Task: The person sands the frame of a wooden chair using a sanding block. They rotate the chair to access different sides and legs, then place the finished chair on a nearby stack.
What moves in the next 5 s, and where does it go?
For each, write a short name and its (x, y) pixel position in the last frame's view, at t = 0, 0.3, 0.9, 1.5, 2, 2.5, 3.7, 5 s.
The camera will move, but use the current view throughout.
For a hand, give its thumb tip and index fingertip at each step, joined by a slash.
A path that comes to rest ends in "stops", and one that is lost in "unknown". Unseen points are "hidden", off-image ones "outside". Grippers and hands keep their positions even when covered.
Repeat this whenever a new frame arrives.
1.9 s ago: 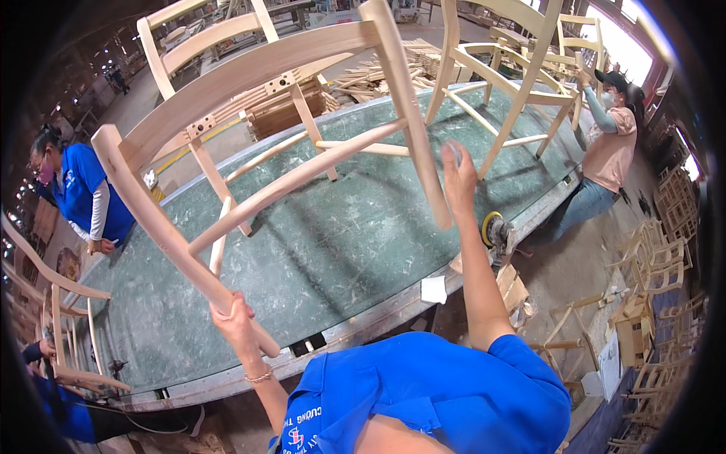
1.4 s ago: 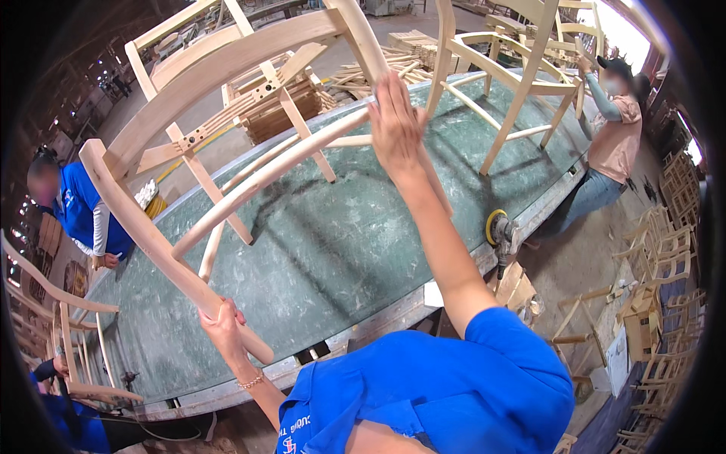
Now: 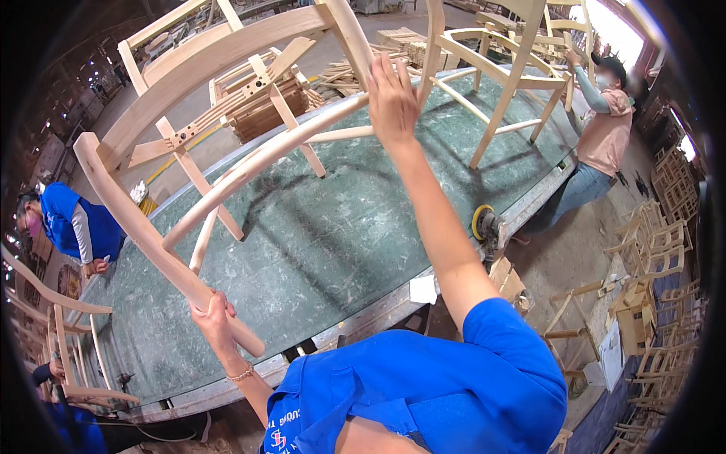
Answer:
unfinished wooden chair frame: (233, 131) (238, 125) (217, 139) (209, 148) (196, 147) (204, 133) (204, 147) (248, 143)
small gray sanding pad: hidden hidden hidden hidden (157, 243) (124, 202) (147, 237) (397, 301)
left hand: (218, 294)/(209, 291) (221, 292)/(214, 288) (229, 286)/(220, 282) (229, 283)/(221, 280) (229, 278)/(220, 276) (234, 281)/(225, 276) (240, 287)/(231, 286) (298, 320)/(291, 314)
right hand: (369, 83)/(375, 64) (373, 70)/(380, 52) (393, 100)/(392, 85) (147, 226)/(130, 220) (169, 246)/(153, 240) (154, 227)/(143, 227) (167, 246)/(146, 245) (369, 311)/(377, 271)

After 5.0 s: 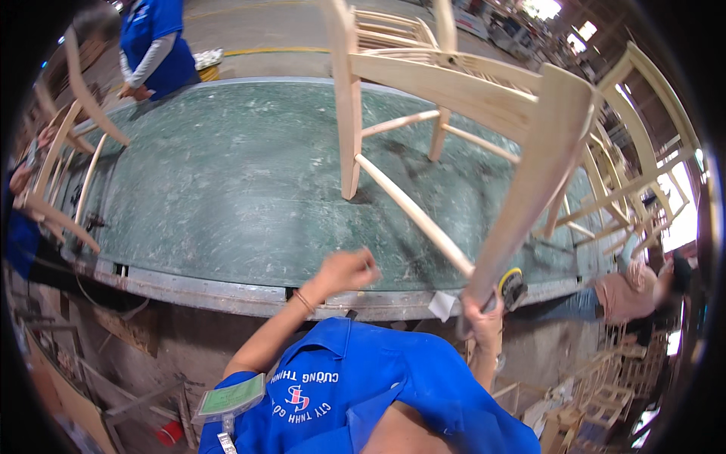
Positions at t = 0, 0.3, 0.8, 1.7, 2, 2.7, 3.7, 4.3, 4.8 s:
unfinished wooden chair frame: (454, 102) (464, 124) (481, 151) (424, 65) (417, 62) (441, 69) (435, 63) (435, 63) (437, 58)
small gray sanding pad: (485, 304) hidden hidden hidden hidden hidden (352, 97) hidden hidden
left hand: (377, 272)/(368, 262) (351, 143)/(326, 125) (372, 147)/(366, 133) (362, 33)/(347, 36) (358, 8)/(343, 27) (371, 10)/(364, 30) (368, 3)/(358, 22) (361, 7)/(353, 24) (349, 41)/(343, 53)
right hand: (460, 300)/(479, 273) (490, 287)/(506, 280) (475, 320)/(488, 316) (527, 193)/(536, 198) (527, 188)/(542, 197) (391, 100)/(402, 83) (357, 106)/(364, 84) (384, 104)/(387, 84) (558, 192)/(574, 192)

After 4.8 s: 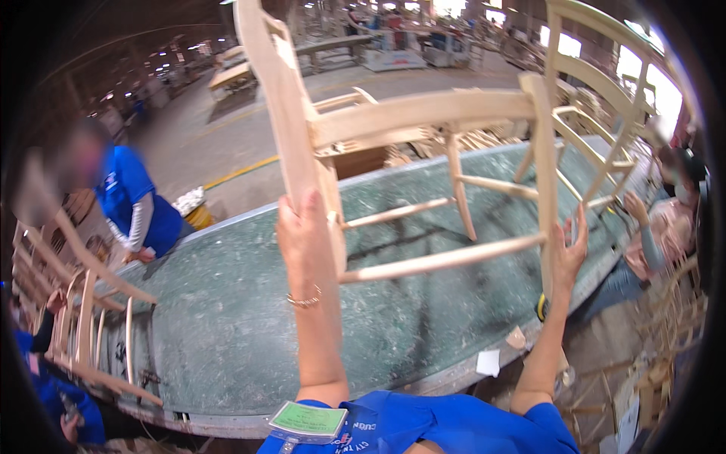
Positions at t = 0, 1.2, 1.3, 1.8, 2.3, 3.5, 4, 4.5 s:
unfinished wooden chair frame: (397, 148) (451, 219) (474, 211) (453, 179) (454, 182) (410, 208) stops
small gray sanding pad: hidden hidden hidden (502, 398) hidden (539, 378) (506, 445) outside
left hand: (312, 194)/(312, 202) (371, 357)/(375, 346) (376, 340)/(382, 336) (379, 268)/(379, 272) (391, 281)/(385, 268) (230, 427)/(231, 421) outside (342, 430)/(342, 428)
right hand: (558, 222)/(573, 209) (564, 282)/(556, 274) (563, 281)/(563, 275) (499, 398)/(500, 393) (469, 441)/(470, 438) (535, 376)/(534, 373) (451, 391)/(452, 386) outside

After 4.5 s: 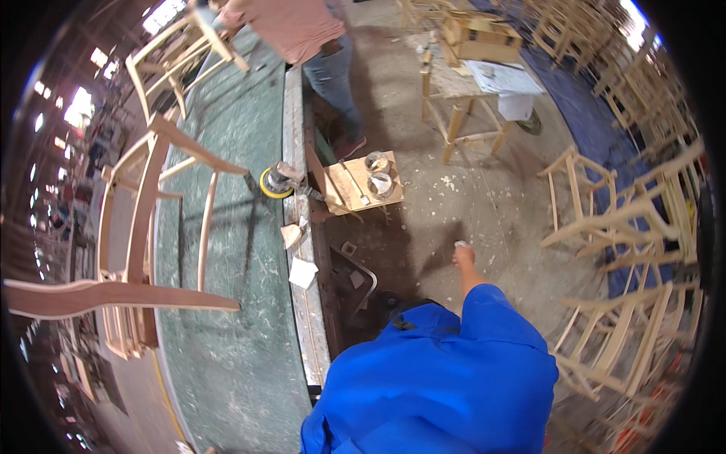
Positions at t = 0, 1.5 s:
small gray sanding pad: (461, 244) (521, 249)
left hand: (329, 371)/(333, 370) (459, 329)/(456, 332)
right hand: (452, 245)/(452, 249) (521, 247)/(521, 251)

